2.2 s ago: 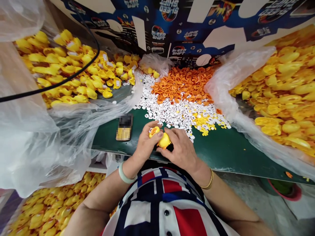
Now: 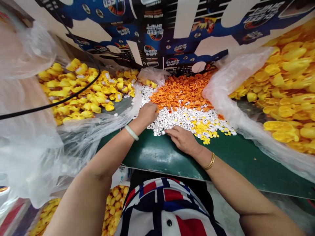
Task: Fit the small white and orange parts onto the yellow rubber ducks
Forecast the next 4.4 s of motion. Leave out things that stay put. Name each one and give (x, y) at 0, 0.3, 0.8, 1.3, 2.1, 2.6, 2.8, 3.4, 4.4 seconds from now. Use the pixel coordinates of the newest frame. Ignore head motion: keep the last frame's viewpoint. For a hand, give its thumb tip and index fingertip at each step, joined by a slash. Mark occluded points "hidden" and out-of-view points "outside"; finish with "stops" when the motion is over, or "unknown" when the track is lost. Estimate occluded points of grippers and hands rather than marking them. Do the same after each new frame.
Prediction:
yellow duck half shell with white insert: (110, 107) (110, 107) (110, 107) (110, 107) (110, 107) (110, 107) (110, 107) (108, 106) (170, 137)
orange duck beak: hidden (164, 128) (163, 136) (162, 139) (161, 139) (162, 141) (163, 142) (158, 145) (172, 126)
white duck eye piece: hidden (172, 128) (167, 133) (165, 135) (164, 137) (162, 136) (163, 138) (159, 141) (175, 124)
left hand: (156, 113)/(158, 113) (166, 131)/(166, 122) (165, 138)/(166, 132) (165, 142)/(163, 136) (164, 142)/(164, 138) (160, 138)/(159, 138) (161, 140)/(161, 140) (110, 112)/(111, 110) (162, 134)/(161, 131)
right hand: (170, 134)/(166, 131) (173, 128)/(172, 127) (167, 133)/(167, 133) (165, 136)/(166, 136) (164, 137)/(164, 138) (161, 145)/(161, 134) (162, 145)/(161, 136) (158, 147)/(158, 140) (173, 127)/(173, 123)

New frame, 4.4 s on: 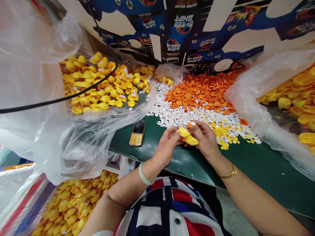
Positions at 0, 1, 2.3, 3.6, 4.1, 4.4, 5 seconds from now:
yellow duck half shell with white insert: (187, 136) (180, 145) (186, 163) (182, 149) (184, 153) (185, 155) (187, 157)
orange duck beak: (190, 126) (189, 127) (180, 133) (190, 144) (192, 147) (192, 149) (194, 150)
white duck eye piece: (193, 123) (191, 125) (182, 131) (191, 140) (192, 143) (193, 146) (194, 146)
left hand: (180, 132)/(178, 129) (183, 141)/(186, 137) (195, 164)/(203, 157) (183, 138)/(187, 139) (186, 141)/(188, 142) (188, 143)/(190, 144) (191, 144)/(193, 144)
right hand: (192, 127)/(190, 122) (190, 128)/(189, 123) (181, 136)/(180, 129) (192, 146)/(189, 141) (193, 150)/(189, 144) (193, 152)/(188, 142) (195, 154)/(191, 142)

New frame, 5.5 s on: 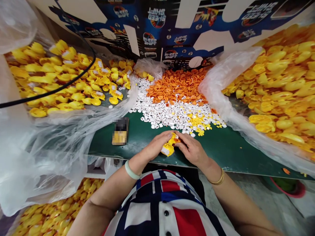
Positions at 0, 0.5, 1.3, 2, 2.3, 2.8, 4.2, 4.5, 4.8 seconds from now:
yellow duck half shell with white insert: (169, 146) (159, 140) (162, 132) (161, 131) (161, 132) (161, 131) (147, 133) (149, 134) (152, 137)
plain yellow duck half shell: hidden hidden hidden (259, 119) (259, 119) (259, 119) (164, 141) (168, 142) (168, 144)
orange duck beak: (177, 140) (168, 133) (170, 125) (167, 124) (167, 125) (166, 124) (151, 124) (154, 125) (159, 129)
white duck eye piece: (176, 136) (165, 129) hidden hidden hidden hidden hidden hidden hidden
left hand: (172, 135)/(177, 132) (160, 133)/(167, 126) (163, 124)/(168, 118) (161, 120)/(164, 119) (161, 121)/(164, 120) (160, 121)/(162, 119) (142, 121)/(147, 119) (143, 121)/(151, 121) (146, 122)/(157, 125)
right hand: (177, 143)/(174, 131) (193, 140)/(191, 137) (193, 136)/(190, 135) (183, 133)/(181, 135) (168, 144)/(164, 143) (170, 145)/(164, 138) (172, 154)/(162, 152) (172, 151)/(172, 138) (170, 151)/(166, 140)

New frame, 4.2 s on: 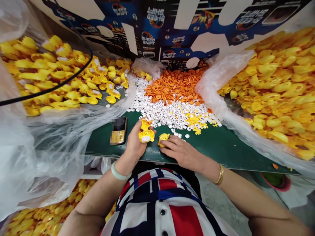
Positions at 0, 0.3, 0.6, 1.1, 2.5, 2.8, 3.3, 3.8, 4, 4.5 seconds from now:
yellow duck half shell with white insert: (146, 132) (148, 133) (151, 136) (152, 137) (155, 142) (157, 141) (155, 139) (155, 137) (154, 142) (151, 145)
plain yellow duck half shell: (164, 139) (168, 141) (167, 142) (155, 137) (154, 138) (156, 135) (156, 136) (158, 136) (156, 140) (152, 141)
orange duck beak: (150, 123) (153, 123) (158, 128) hidden hidden (164, 131) (155, 129) (153, 127) hidden hidden
white duck eye piece: hidden hidden hidden hidden hidden (161, 130) (152, 128) (148, 129) (146, 131) hidden
left hand: (141, 120)/(146, 118) (142, 120)/(150, 120) (145, 121)/(156, 123) (148, 120)/(163, 125) (156, 129)/(161, 126) (162, 142)/(160, 124) (158, 140)/(155, 125) (152, 130)/(152, 123) (157, 128)/(154, 127) (153, 128)/(153, 127)
right hand: (171, 152)/(161, 150) (171, 150)/(171, 137) (169, 149)/(165, 139) (160, 145)/(153, 133) (157, 146)/(150, 131) (161, 144)/(160, 126) (156, 148)/(159, 128) (153, 146)/(158, 130) (151, 148)/(156, 132) (157, 148)/(153, 138)

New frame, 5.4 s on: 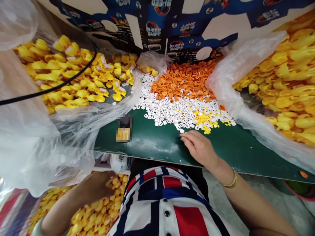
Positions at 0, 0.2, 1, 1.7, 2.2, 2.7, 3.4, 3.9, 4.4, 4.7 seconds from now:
orange duck beak: hidden hidden hidden hidden (169, 127) (167, 123) (167, 122) (170, 122) (161, 127) (172, 118)
white duck eye piece: hidden hidden (174, 130) (177, 117) (170, 120) (173, 116) (169, 120) (171, 118) (162, 124) (173, 114)
yellow duck half shell with white insert: (119, 94) (119, 94) (119, 94) (119, 94) (119, 94) (119, 94) (119, 94) (119, 94) (117, 89) (157, 122)
right hand: (180, 140)/(178, 138) (182, 131)/(185, 132) (176, 132)/(177, 133) (177, 118)/(177, 119) (170, 120)/(171, 121) (173, 118)/(171, 116) (170, 119)/(169, 121) (169, 124)/(168, 117) (162, 129)/(160, 122) (171, 121)/(170, 112)

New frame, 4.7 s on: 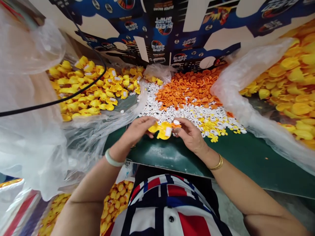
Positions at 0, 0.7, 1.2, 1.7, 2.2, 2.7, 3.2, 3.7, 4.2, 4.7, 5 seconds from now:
orange duck beak: (176, 126) (177, 138) (176, 141) (177, 148) (179, 141) (179, 129) (178, 130) (179, 129) (180, 130) (178, 129) (174, 128)
white duck eye piece: (177, 122) (178, 134) (176, 137) (178, 144) (176, 137) hidden hidden hidden hidden hidden hidden
yellow duck half shell with white insert: (161, 130) (164, 145) (168, 148) (168, 153) (170, 148) (172, 137) (171, 137) (172, 137) (173, 137) (171, 136) (169, 135)
left hand: (154, 117)/(155, 119) (160, 128)/(168, 133) (168, 136)/(173, 137) (173, 142)/(177, 142) (173, 139)/(177, 131) (173, 125)/(177, 124) (172, 126)/(176, 124) (173, 126)/(176, 124) (175, 127)/(177, 125) (173, 126)/(175, 124) (168, 122)/(172, 123)
right hand: (175, 129)/(174, 120) (177, 142)/(174, 133) (175, 145)/(174, 139) (178, 152)/(175, 140) (197, 147)/(194, 141) (201, 136)/(201, 136) (202, 138)/(200, 139) (203, 139)/(199, 137) (212, 142)/(208, 138) (202, 141)/(201, 141) (199, 140)/(197, 140)

